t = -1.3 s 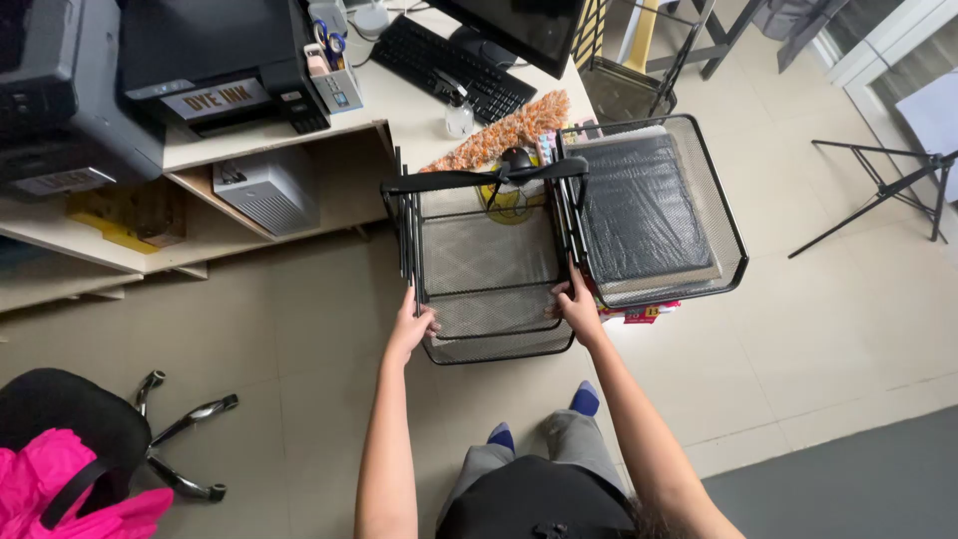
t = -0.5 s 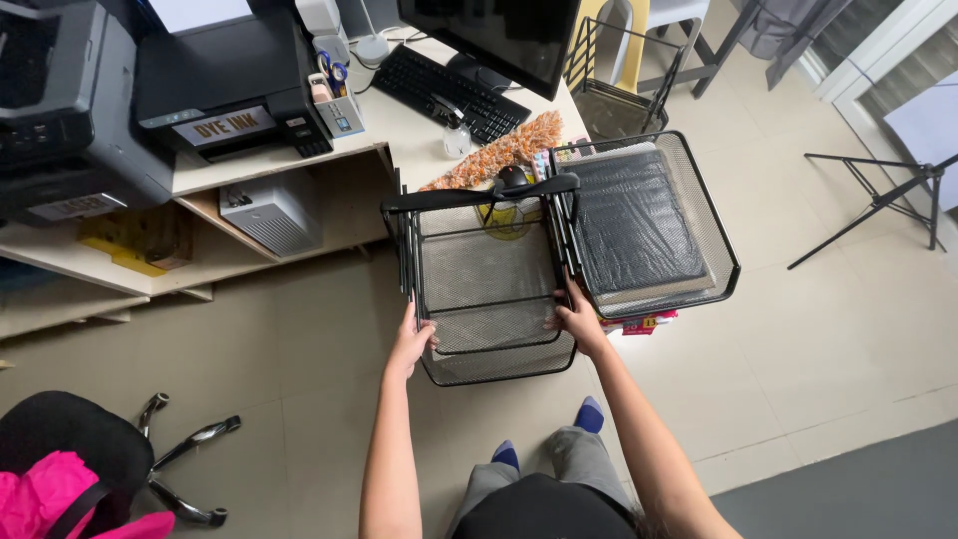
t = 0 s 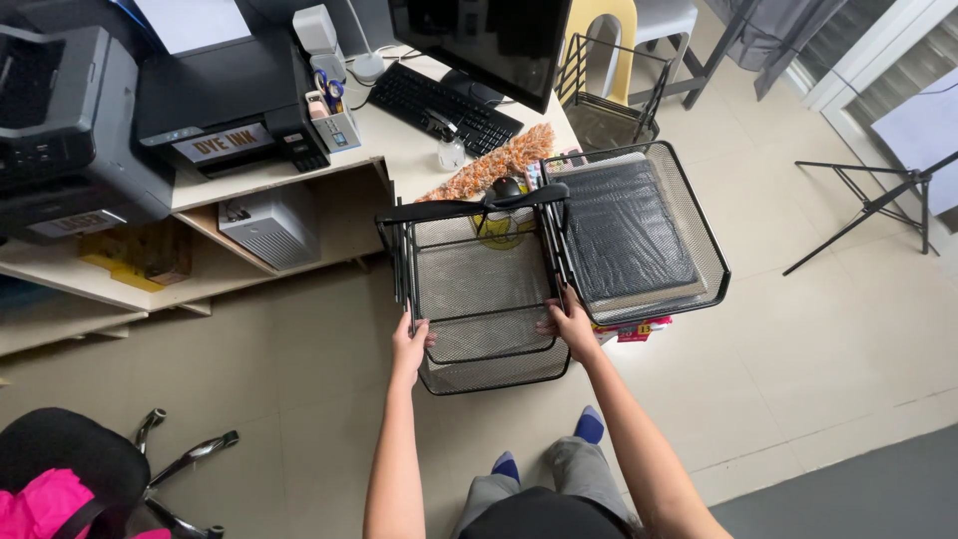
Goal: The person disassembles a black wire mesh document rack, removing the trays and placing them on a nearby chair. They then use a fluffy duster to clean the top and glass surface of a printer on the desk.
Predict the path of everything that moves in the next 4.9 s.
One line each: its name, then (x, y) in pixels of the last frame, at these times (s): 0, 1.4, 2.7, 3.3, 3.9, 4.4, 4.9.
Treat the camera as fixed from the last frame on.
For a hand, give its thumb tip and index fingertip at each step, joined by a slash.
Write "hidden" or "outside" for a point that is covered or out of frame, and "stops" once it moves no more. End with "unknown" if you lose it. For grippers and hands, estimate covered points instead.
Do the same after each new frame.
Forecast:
black wire mesh tray: (485, 314) (486, 323) (484, 335) (485, 335) (486, 334) (486, 333) (484, 345)
left hand: (426, 323)/(417, 302) (428, 339)/(406, 301) (422, 333)/(403, 305) (426, 334)/(405, 305) (426, 343)/(408, 307) (423, 332)/(408, 304) (425, 331)/(407, 303)

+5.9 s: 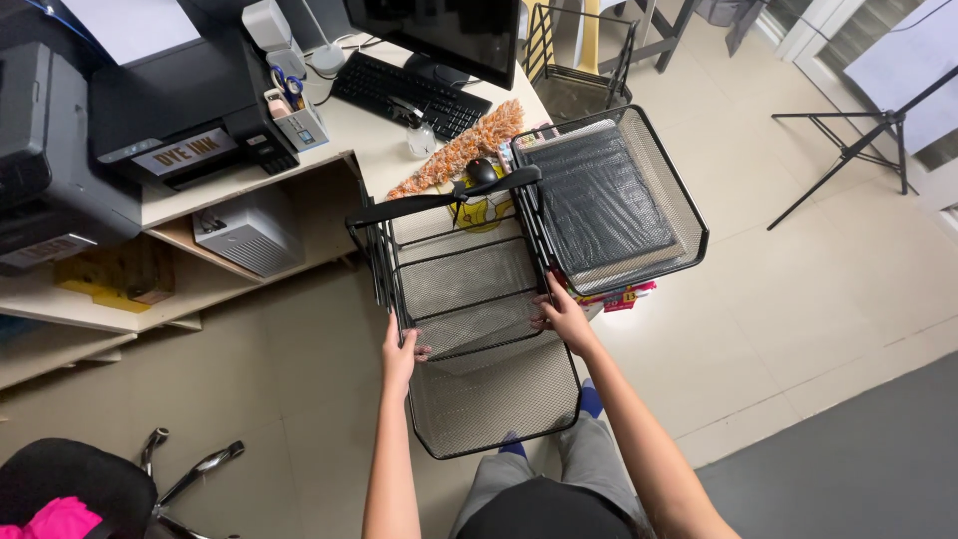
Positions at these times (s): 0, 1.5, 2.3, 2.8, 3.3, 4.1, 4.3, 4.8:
black wire mesh tray: (481, 343) (485, 343) (485, 351) (487, 348) (497, 369) (508, 375) (511, 357) (581, 259)
left hand: (412, 331)/(391, 307) (419, 337)/(395, 308) (418, 330)/(394, 304) (418, 327)/(397, 302) (423, 338)/(400, 307) (426, 356)/(421, 324) (426, 342)/(417, 309) (518, 280)/(506, 244)
right hand: (542, 303)/(549, 272) (545, 310)/(555, 268) (542, 304)/(551, 269) (544, 299)/(553, 260) (548, 307)/(556, 263) (576, 337)/(568, 307) (596, 356)/(585, 320) (718, 299)/(711, 271)

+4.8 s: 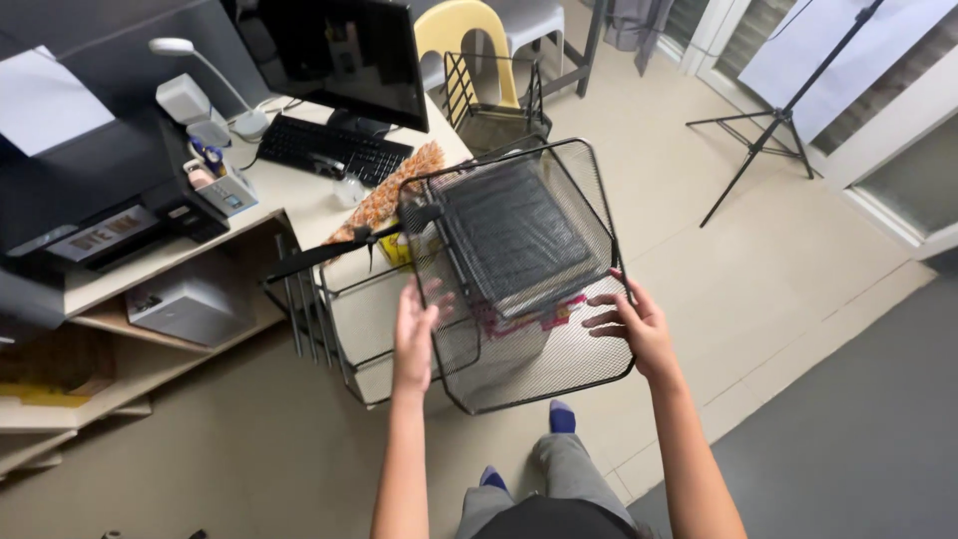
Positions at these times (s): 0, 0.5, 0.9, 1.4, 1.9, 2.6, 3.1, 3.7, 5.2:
black wire mesh tray: (518, 275) (544, 222) (533, 239) (528, 234) (530, 232) (535, 209) stops
black wire mesh tray: (392, 317) (392, 317) (392, 317) (392, 317) (392, 317) (392, 317) (392, 317) (405, 301) (401, 305)
left hand: (433, 307)/(420, 275) (506, 270)/(486, 248) (534, 262)/(503, 236) (525, 278)/(511, 261) (528, 283)/(518, 272) (457, 344)/(456, 335) (359, 367)/(339, 360) (363, 355)/(362, 352) (366, 362)/(354, 351)
right hand: (619, 297)/(612, 272) (641, 199)/(636, 182) (616, 207)/(610, 199) (611, 200)/(612, 194) (620, 208)/(626, 171) (506, 349)/(496, 335) (469, 313)/(476, 295) (472, 307)/(473, 289) (467, 318)/(474, 292)

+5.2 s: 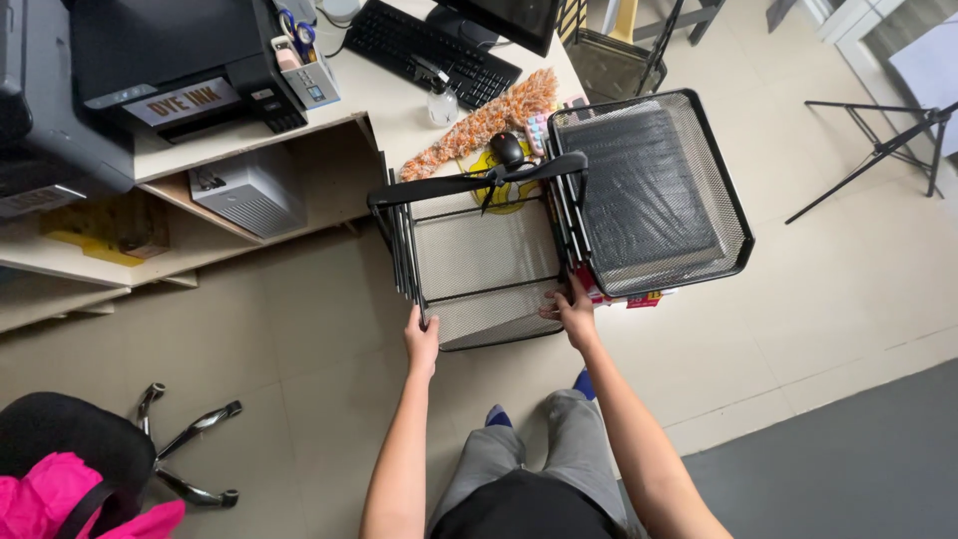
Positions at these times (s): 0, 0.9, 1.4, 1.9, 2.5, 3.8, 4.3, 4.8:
black wire mesh tray: (485, 264) (494, 267) (498, 268) (498, 274) (498, 275) (502, 274) (499, 279) (501, 285)
left hand: (437, 316)/(425, 300) (448, 325)/(434, 297) (446, 316)/(441, 307) (447, 321)/(430, 302) (444, 311)/(440, 303) (435, 280)/(435, 268) (435, 273)/(433, 261) (435, 283)/(437, 272)
right hand: (555, 295)/(567, 267) (564, 294)/(573, 259) (567, 294)/(576, 268) (565, 302)/(572, 269) (567, 291)/(573, 265) (446, 332)/(444, 290) (453, 339)/(443, 299) (453, 342)/(442, 300)

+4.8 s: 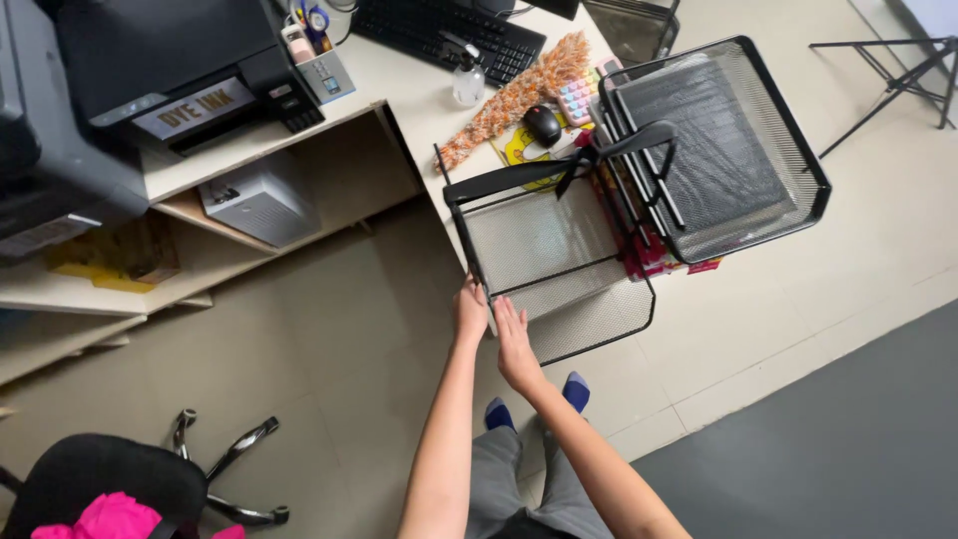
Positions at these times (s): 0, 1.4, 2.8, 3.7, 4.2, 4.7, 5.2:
black wire mesh tray: (552, 274) (565, 265) (580, 265) (544, 253) (542, 254) stops
left hand: (479, 280)/(478, 268) (658, 213)/(629, 178) (620, 248)/(609, 227) (488, 292)/(474, 279) (489, 295)/(478, 285) (488, 299)/(472, 287) (483, 295)/(468, 284)
right hand: (513, 343)/(498, 301) (645, 265)/(638, 262) (676, 295)/(683, 267) (451, 229)/(446, 212) (449, 225)/(443, 207) (446, 223)/(438, 210) (439, 215)/(429, 202)

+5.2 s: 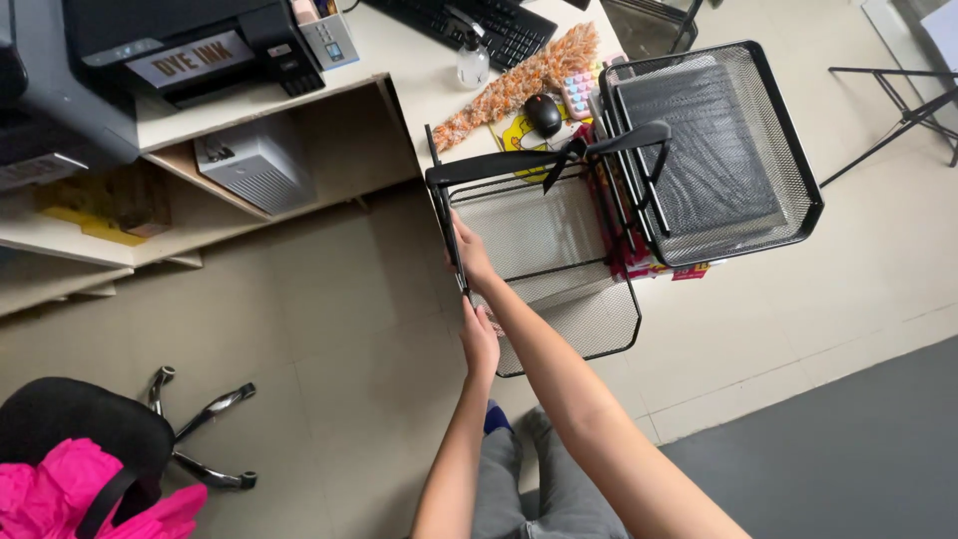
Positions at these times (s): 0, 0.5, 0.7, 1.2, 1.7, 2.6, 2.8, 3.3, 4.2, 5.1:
black wire mesh tray: (542, 274) (545, 281) (550, 292) (554, 288) (565, 294) (566, 291) (566, 291) (550, 289) (554, 280) (560, 288)
left hand: (482, 305)/(469, 291) (483, 316)/(465, 300) (490, 347)/(477, 325) (649, 257)/(622, 217) (664, 213)/(628, 187) (660, 202)/(623, 179) (663, 201)/(624, 179) (636, 269)/(618, 237) (487, 310)/(490, 309) (493, 326)/(485, 315)
right hand: (450, 221)/(441, 205) (468, 236)/(455, 228) (540, 282)/(531, 272) (645, 305)/(657, 277) (637, 295)/(636, 281) (642, 301)/(644, 303) (644, 301)/(645, 307) (635, 303)/(640, 285) (459, 236)/(455, 216) (456, 231)/(452, 210)

